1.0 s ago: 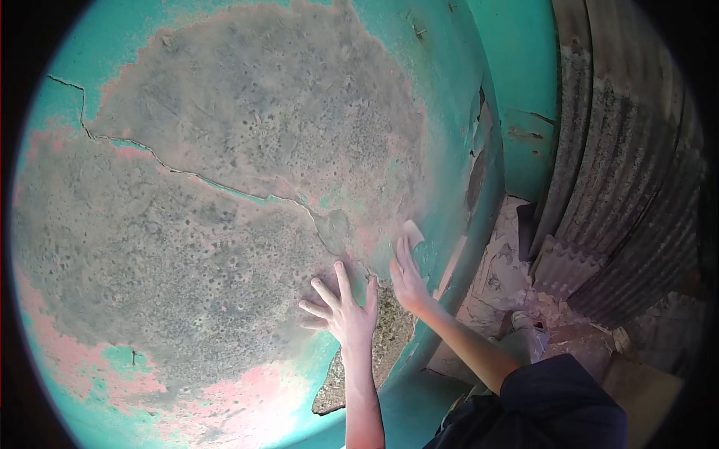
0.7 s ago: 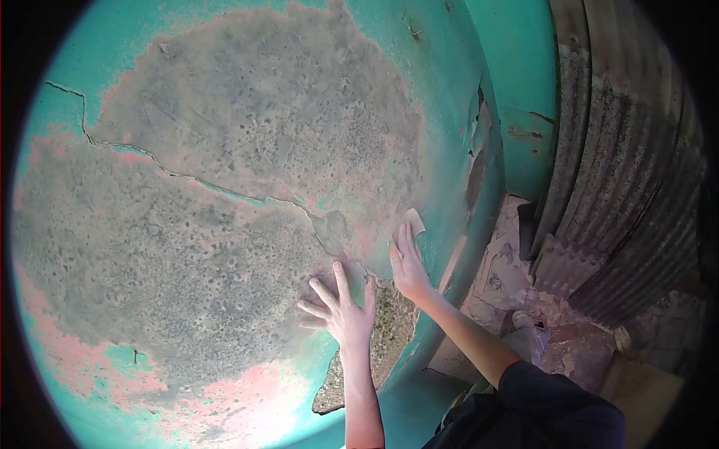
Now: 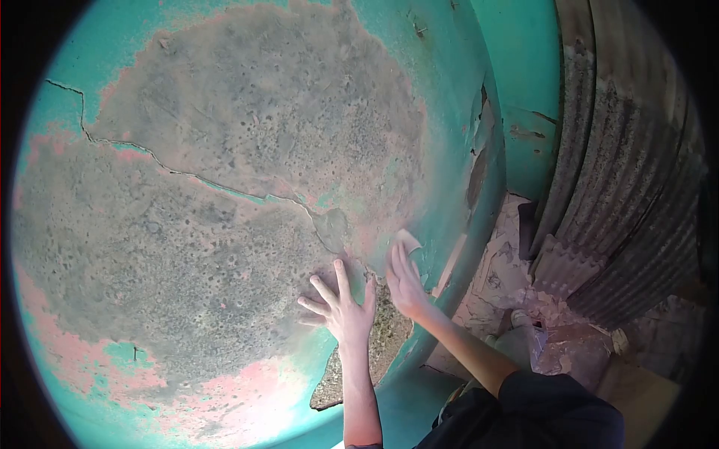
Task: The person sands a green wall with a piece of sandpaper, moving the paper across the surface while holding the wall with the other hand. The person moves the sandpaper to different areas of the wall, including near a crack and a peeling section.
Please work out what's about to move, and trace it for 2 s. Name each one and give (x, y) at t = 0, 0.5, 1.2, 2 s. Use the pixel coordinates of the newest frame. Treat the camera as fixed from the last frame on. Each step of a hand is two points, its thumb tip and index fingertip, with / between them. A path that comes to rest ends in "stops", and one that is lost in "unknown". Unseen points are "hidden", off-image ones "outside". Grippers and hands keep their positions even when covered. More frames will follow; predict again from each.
small piece of sandpaper: (408, 241) (417, 215) (418, 225) (397, 174)
right hand: (388, 274)/(396, 247) (394, 242)/(401, 218) (402, 251)/(409, 230) (390, 215)/(390, 184)

